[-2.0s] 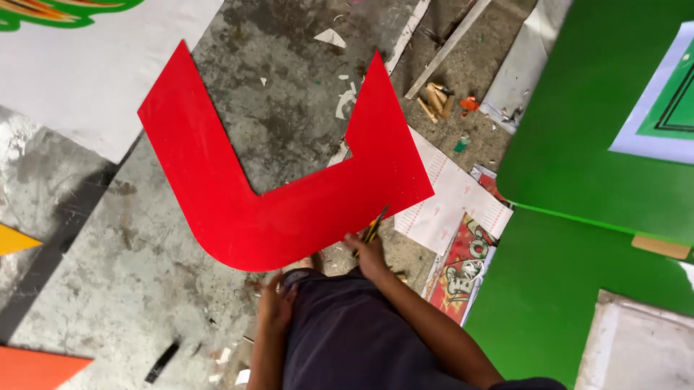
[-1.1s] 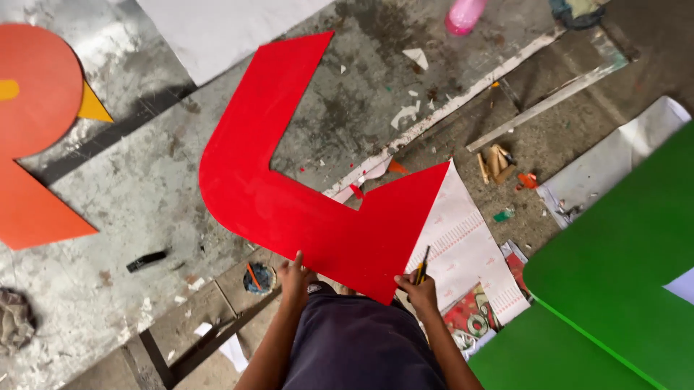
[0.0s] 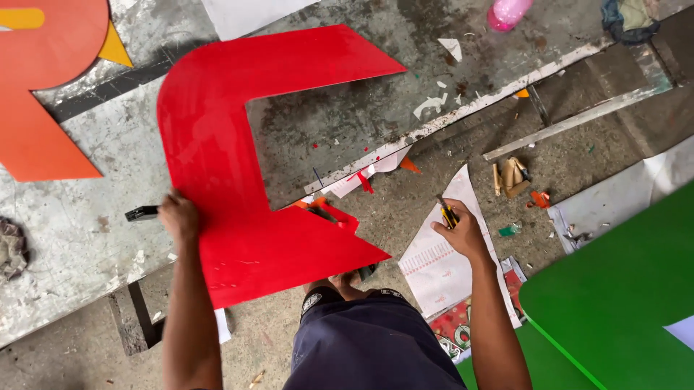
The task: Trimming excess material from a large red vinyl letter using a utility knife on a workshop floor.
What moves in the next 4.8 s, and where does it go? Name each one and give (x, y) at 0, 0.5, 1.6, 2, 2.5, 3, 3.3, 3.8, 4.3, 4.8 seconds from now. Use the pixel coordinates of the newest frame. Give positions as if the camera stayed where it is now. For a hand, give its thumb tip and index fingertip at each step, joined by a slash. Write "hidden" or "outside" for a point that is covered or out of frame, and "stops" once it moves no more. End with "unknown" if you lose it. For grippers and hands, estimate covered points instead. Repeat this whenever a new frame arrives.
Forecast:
large red vinyl letter: (217, 168) (235, 142) (312, 158) (304, 163) (304, 163) (300, 167) (302, 169) (295, 167) stops
yellow and black utility knife: (447, 214) (499, 215) (477, 228) (471, 235) (369, 171) (342, 172) (322, 188) (355, 163) (358, 158) (306, 180)
left hand: (172, 189)/(182, 204) (188, 120)/(177, 139) (309, 224)/(306, 226) (313, 191)/(314, 197) (311, 193)/(313, 196) (299, 199)/(303, 203) (302, 205)/(307, 211) (285, 200)/(288, 204) (241, 241)/(219, 246) (225, 256)/(209, 258)
right hand: (434, 229)/(448, 229) (483, 201)/(483, 201) (458, 231)/(472, 247) (449, 241)/(462, 257) (358, 172)/(369, 170) (343, 177)/(346, 171) (324, 186)/(327, 184) (350, 171)/(354, 163) (356, 169)/(359, 161) (312, 187)/(312, 178)

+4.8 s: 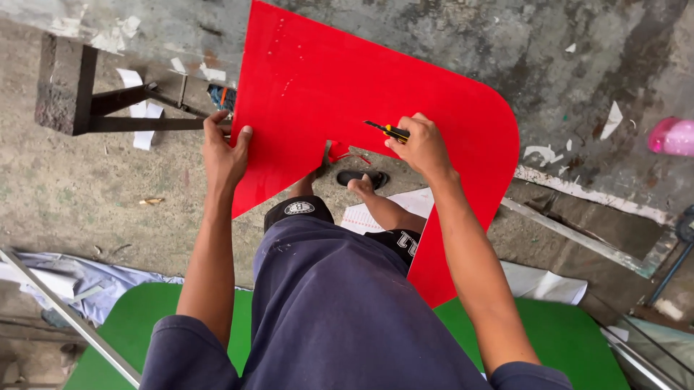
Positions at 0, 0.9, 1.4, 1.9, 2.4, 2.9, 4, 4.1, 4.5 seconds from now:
large red vinyl letter: (380, 97) (386, 100) (389, 102) (390, 103) (388, 105) (377, 126) (385, 117) stops
yellow and black utility knife: (394, 132) (331, 151) (329, 153) (429, 165) (531, 180) (509, 201) (347, 148) (338, 146) (332, 147)
left hand: (246, 129)/(225, 115) (307, 165)/(320, 153) (309, 164)/(320, 152) (350, 142)/(354, 146) (347, 137)/(343, 138) (343, 161)/(337, 158) (338, 158)/(340, 155) (325, 162)/(339, 157) (324, 163)/(336, 154)
right hand: (392, 143)/(402, 137) (326, 162)/(332, 161) (322, 153)/(329, 155) (421, 165)/(430, 161) (501, 173)/(518, 185) (487, 202)/(496, 210) (343, 171)/(351, 165) (336, 167)/(345, 163) (330, 166)/(340, 163)

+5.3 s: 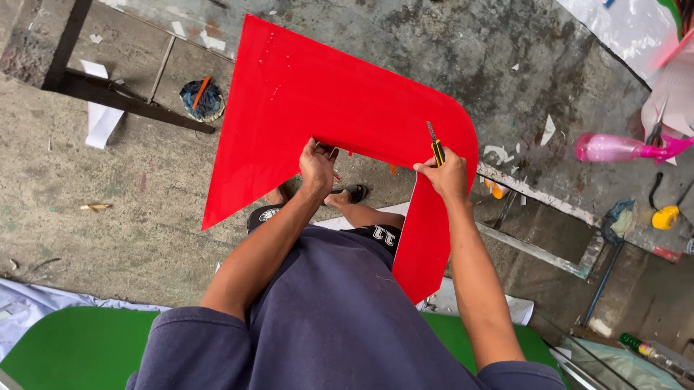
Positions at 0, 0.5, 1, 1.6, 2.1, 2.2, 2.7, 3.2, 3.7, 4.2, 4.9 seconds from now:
yellow and black utility knife: (437, 151) (356, 137) (322, 128) (320, 136) (365, 150) (370, 175) (357, 161) (359, 163) (352, 159) (391, 163) (382, 152)
left hand: (311, 140)/(320, 138) (317, 136)/(322, 139) (318, 138)/(317, 144) (319, 138)/(318, 145) (345, 147)/(337, 150) (353, 151)/(348, 152) (355, 154)/(354, 158) (360, 151)/(356, 158) (364, 151)/(357, 154) (366, 154)/(364, 158) (368, 153)/(367, 155)
right hand: (418, 165)/(431, 165) (366, 145)/(364, 133) (331, 123)/(338, 126) (333, 136)/(335, 137) (359, 156)/(369, 146) (366, 175)/(377, 171) (347, 165)/(358, 161) (348, 161)/(357, 163) (341, 181)/(350, 182) (399, 174)/(396, 160) (392, 158)/(394, 154)

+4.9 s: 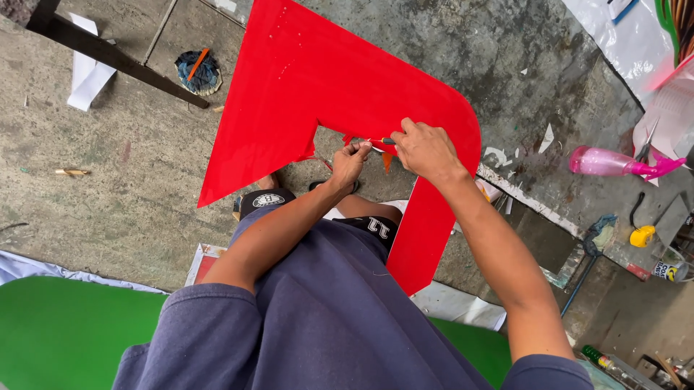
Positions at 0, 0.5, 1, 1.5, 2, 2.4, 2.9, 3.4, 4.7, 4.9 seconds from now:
yellow and black utility knife: (388, 141) (382, 140) (396, 145) (414, 151) (428, 162) (446, 167) (397, 141) (378, 139) (416, 152) (396, 141)
left hand: (372, 142)/(371, 145) (372, 143)/(371, 146) (384, 149)/(374, 148) (378, 146)/(372, 152) (378, 145)/(371, 151) (374, 165)/(354, 143) (363, 139)/(360, 146) (362, 139)/(361, 148) (263, 132)/(259, 110) (223, 116)/(206, 99)
right hand: (398, 148)/(400, 145) (395, 147)/(393, 142) (407, 151)/(406, 147) (430, 160)/(419, 156) (439, 170)/(432, 166) (451, 177)/(449, 166) (396, 147)/(397, 129) (373, 143)/(378, 136) (409, 154)/(418, 145) (389, 145)/(395, 135)

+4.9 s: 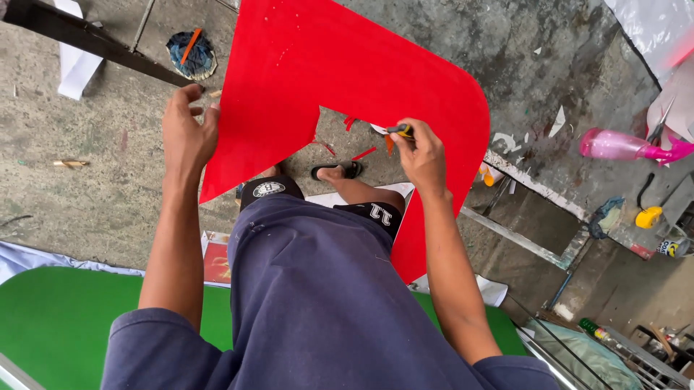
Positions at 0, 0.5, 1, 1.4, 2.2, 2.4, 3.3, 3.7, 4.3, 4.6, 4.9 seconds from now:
yellow and black utility knife: (401, 130) (324, 96) (387, 152) (366, 155) (338, 147) (334, 139) (341, 127) (345, 113) (333, 144) (324, 134) (323, 133)
left hand: (218, 108)/(199, 89) (222, 108)/(209, 87) (315, 167)/(315, 163) (311, 125)/(307, 115) (290, 111)/(285, 104) (321, 154)/(317, 157) (297, 137)/(295, 152) (297, 134)/(295, 149) (322, 131)/(309, 141) stops
right hand: (393, 134)/(400, 123) (314, 104)/(322, 88) (396, 154)/(400, 147) (361, 160)/(362, 145) (330, 147)/(332, 138) (324, 144)/(327, 136) (310, 129)/(338, 134) (318, 104)/(339, 124) (328, 149)/(328, 142) (321, 136)/(315, 126) (313, 132)/(307, 125)

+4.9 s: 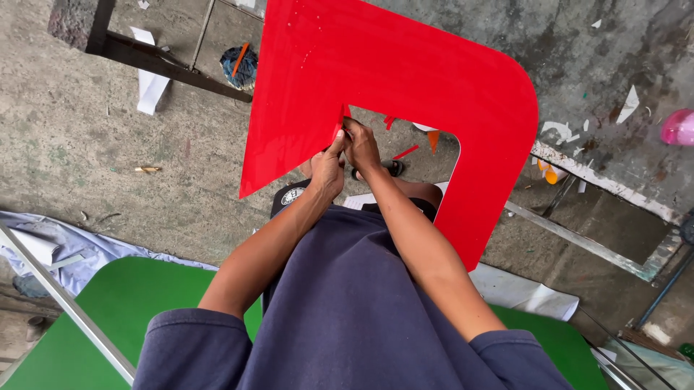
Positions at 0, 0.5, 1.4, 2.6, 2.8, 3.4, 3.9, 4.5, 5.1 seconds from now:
large red vinyl letter: (406, 65) (408, 66) (408, 66) (391, 66) (391, 66) (404, 70) (412, 70) (420, 66) (420, 66)
yellow and black utility knife: (347, 130) (347, 133) (342, 154) (356, 130) (350, 128) (368, 159) (341, 141) (340, 133) (336, 114)
left hand: (345, 127)/(337, 135) (313, 140)/(253, 102) (304, 129)/(241, 98) (374, 148)/(358, 146) (374, 188)/(371, 186) (274, 131)/(267, 145) (278, 129)/(268, 145) stops
right hand: (337, 129)/(332, 123) (351, 126)/(341, 134) (346, 146)/(333, 150) (366, 139)/(364, 130) (361, 140)/(351, 123) (357, 167)/(362, 155) (333, 145)/(338, 129) (332, 145)/(337, 125) (330, 127)/(334, 117)

